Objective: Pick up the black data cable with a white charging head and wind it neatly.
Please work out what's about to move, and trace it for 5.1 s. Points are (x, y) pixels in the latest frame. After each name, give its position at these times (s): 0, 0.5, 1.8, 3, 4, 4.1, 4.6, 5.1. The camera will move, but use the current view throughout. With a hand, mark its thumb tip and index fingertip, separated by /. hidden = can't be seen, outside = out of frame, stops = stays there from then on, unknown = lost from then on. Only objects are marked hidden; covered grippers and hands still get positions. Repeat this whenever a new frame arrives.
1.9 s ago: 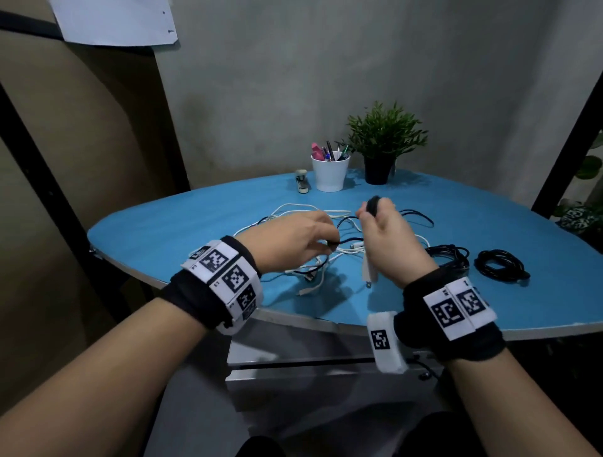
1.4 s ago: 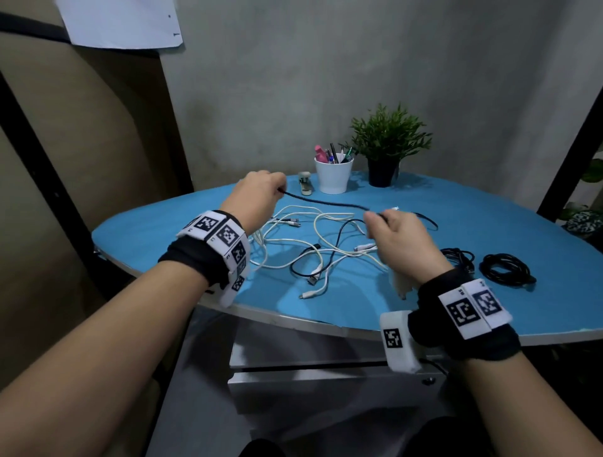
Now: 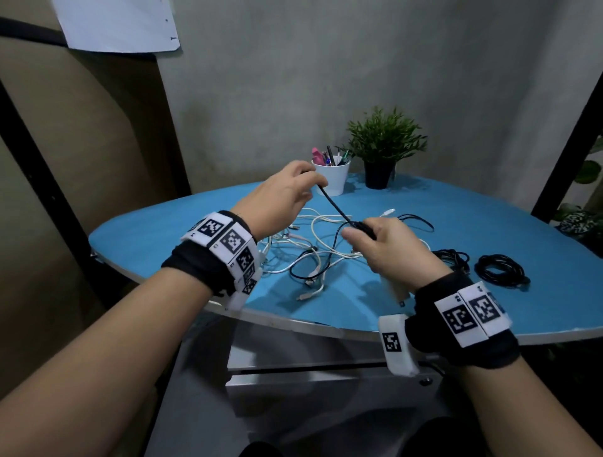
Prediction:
black data cable with white charging head: (361, 228) (400, 221) (336, 259) (301, 296) (298, 304) (301, 300) (323, 283) (306, 300)
left hand: (309, 195)/(324, 184) (320, 270)/(322, 274) (278, 255)/(281, 257) (296, 273)/(302, 288) (282, 269)/(290, 296) (282, 269)/(295, 288) (273, 280)/(279, 276) (259, 264)/(259, 257)
right hand: (339, 227)/(360, 246) (413, 184)/(403, 204) (334, 236)/(340, 253) (305, 291)/(297, 294) (301, 296)/(293, 306) (305, 291)/(298, 304) (329, 272)/(326, 288) (311, 290)/(303, 300)

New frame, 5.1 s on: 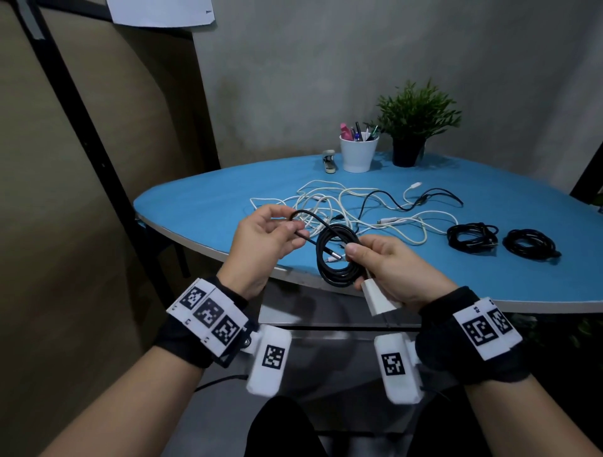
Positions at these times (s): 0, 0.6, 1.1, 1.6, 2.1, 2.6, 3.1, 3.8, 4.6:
black data cable with white charging head: (338, 255) (337, 243) (348, 238) (352, 240) (349, 225) (351, 223) (347, 228) (338, 232) (337, 237)
left hand: (295, 222)/(296, 215) (332, 236)/(333, 242) (339, 278)/(328, 270) (308, 244)/(301, 240) (307, 216)/(298, 219) (314, 223)/(307, 226) (340, 245)/(345, 240) (332, 237)/(331, 231) (334, 246)/(336, 255)
right hand: (343, 246)/(336, 255) (341, 238)/(337, 248) (353, 228)/(349, 237) (360, 230)/(356, 241) (359, 218)/(354, 228) (361, 217)/(355, 224) (355, 221)/(346, 226) (347, 229)/(339, 232) (347, 234)/(339, 236)

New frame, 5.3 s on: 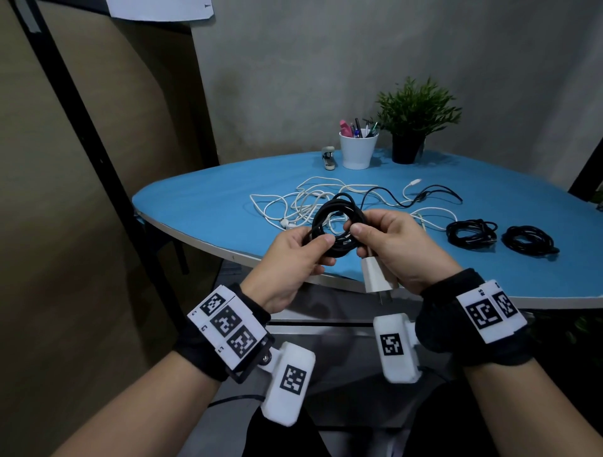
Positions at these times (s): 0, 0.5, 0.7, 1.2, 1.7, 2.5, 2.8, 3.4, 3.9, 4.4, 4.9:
black data cable with white charging head: (337, 227) (339, 226) (336, 225) (332, 221) (335, 222) (331, 235) (329, 232) (334, 231) (337, 233) (342, 231) (316, 218)
left hand: (333, 235)/(338, 234) (335, 244)/(324, 225) (331, 240)/(321, 222) (323, 226)/(318, 217) (328, 231)/(315, 222) (332, 239)/(333, 230) (330, 229)/(324, 223) (340, 234)/(326, 223) (337, 249)/(325, 227) (335, 224)/(333, 228) (296, 196)/(304, 221)
right hand: (350, 225)/(342, 228) (349, 225)/(339, 228) (346, 226)/(336, 224) (341, 226)/(333, 227) (343, 228)/(335, 226) (349, 207)/(339, 225) (338, 225)/(334, 229) (345, 223)/(337, 229) (349, 220)/(344, 233) (351, 219)/(352, 229) (334, 225)/(336, 237)

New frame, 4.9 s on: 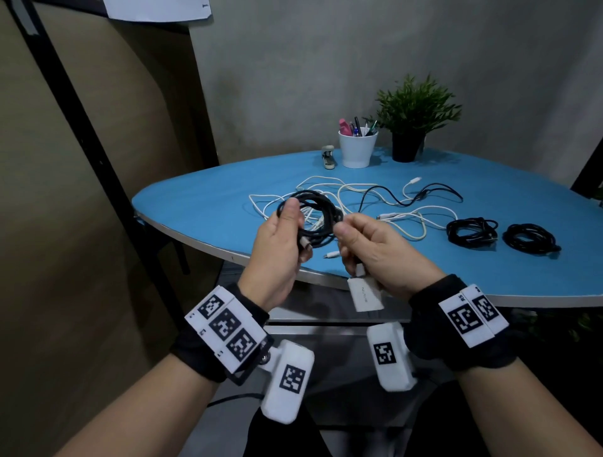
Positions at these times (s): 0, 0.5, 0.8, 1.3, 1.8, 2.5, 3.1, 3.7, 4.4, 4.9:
black data cable with white charging head: (314, 219) (311, 219) (327, 237) (340, 231) (349, 226) (339, 214) (339, 210) (337, 211) (332, 229) (333, 235)
left hand: (293, 197)/(302, 221) (296, 200)/(301, 226) (320, 214)/(327, 242) (343, 257)/(321, 235) (343, 272)/(328, 262) (328, 237)/(319, 231) (331, 227)/(327, 211) (325, 229)/(325, 219) (333, 222)/(329, 234) (316, 212)/(331, 232)
right hand: (332, 225)/(334, 237) (342, 227)/(341, 234) (338, 223)/(326, 235) (350, 214)/(347, 230) (356, 205)/(351, 217) (349, 207)/(344, 210) (350, 207)/(341, 216) (350, 208)/(349, 224) (340, 216)/(337, 227) (338, 224)/(334, 234)

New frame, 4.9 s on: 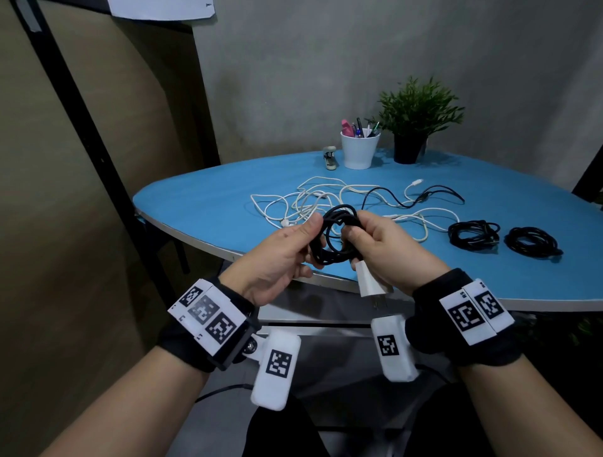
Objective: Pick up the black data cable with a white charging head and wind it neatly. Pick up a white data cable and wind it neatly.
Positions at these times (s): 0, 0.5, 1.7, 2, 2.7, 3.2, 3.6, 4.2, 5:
black data cable with white charging head: (335, 236) (334, 235) (321, 236) (320, 232) (357, 236) (441, 225) (476, 207) (495, 198) (492, 209)
white data cable: (316, 201) (316, 201) (316, 201) (316, 201) (316, 201) (316, 201) (464, 200) (482, 101) (532, 92)
left hand: (319, 212)/(334, 233) (315, 216)/(310, 234) (313, 225)/(312, 236) (314, 222)/(321, 228) (326, 228)/(337, 245) (370, 222)/(373, 214) (399, 236)/(401, 227) (425, 109)/(431, 122) (439, 127)/(437, 137)
right hand: (341, 225)/(337, 235) (346, 217)/(341, 235) (346, 227)/(343, 235) (337, 224)/(330, 229) (373, 233)/(364, 238) (455, 217)/(446, 227) (491, 202)/(482, 213) (507, 193)/(512, 200) (512, 203)/(512, 200)

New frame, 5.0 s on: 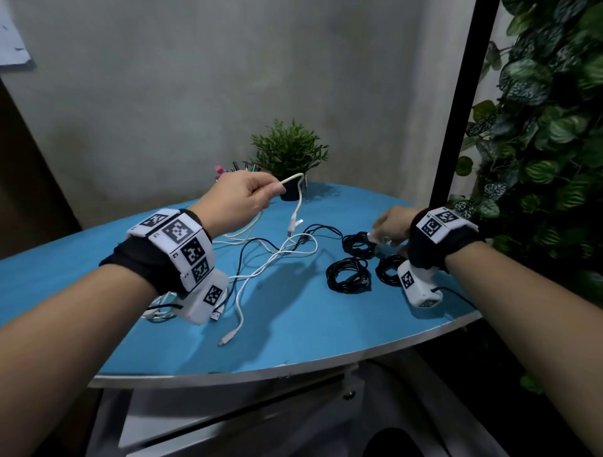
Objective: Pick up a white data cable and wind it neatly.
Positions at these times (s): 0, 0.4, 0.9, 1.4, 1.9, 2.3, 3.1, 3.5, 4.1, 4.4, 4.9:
black data cable with white charging head: (360, 245) (363, 241) (355, 240) (327, 282) stops
white data cable: (281, 183) (269, 202) (279, 212) (253, 202) (168, 251) (135, 437) hidden (146, 373) (112, 378) (115, 395) (174, 399)
left hand: (281, 182)/(285, 190) (275, 200)/(274, 209) (285, 210)/(285, 218) (278, 189)/(280, 198) (243, 254)/(251, 259) (240, 321)/(228, 333) (227, 298)/(236, 304) (248, 326)/(253, 327) (227, 254)/(228, 249) (239, 268)/(246, 274) (245, 321)/(249, 324)
right hand: (373, 237)/(375, 232) (380, 237)/(397, 239) (382, 243)/(386, 240) (290, 206)/(284, 203) (308, 158)/(299, 183) (296, 206)/(277, 212) (272, 246)/(258, 277) (311, 203)/(293, 199) (270, 261)/(262, 282) (269, 254)/(279, 295) (319, 222)/(296, 230)

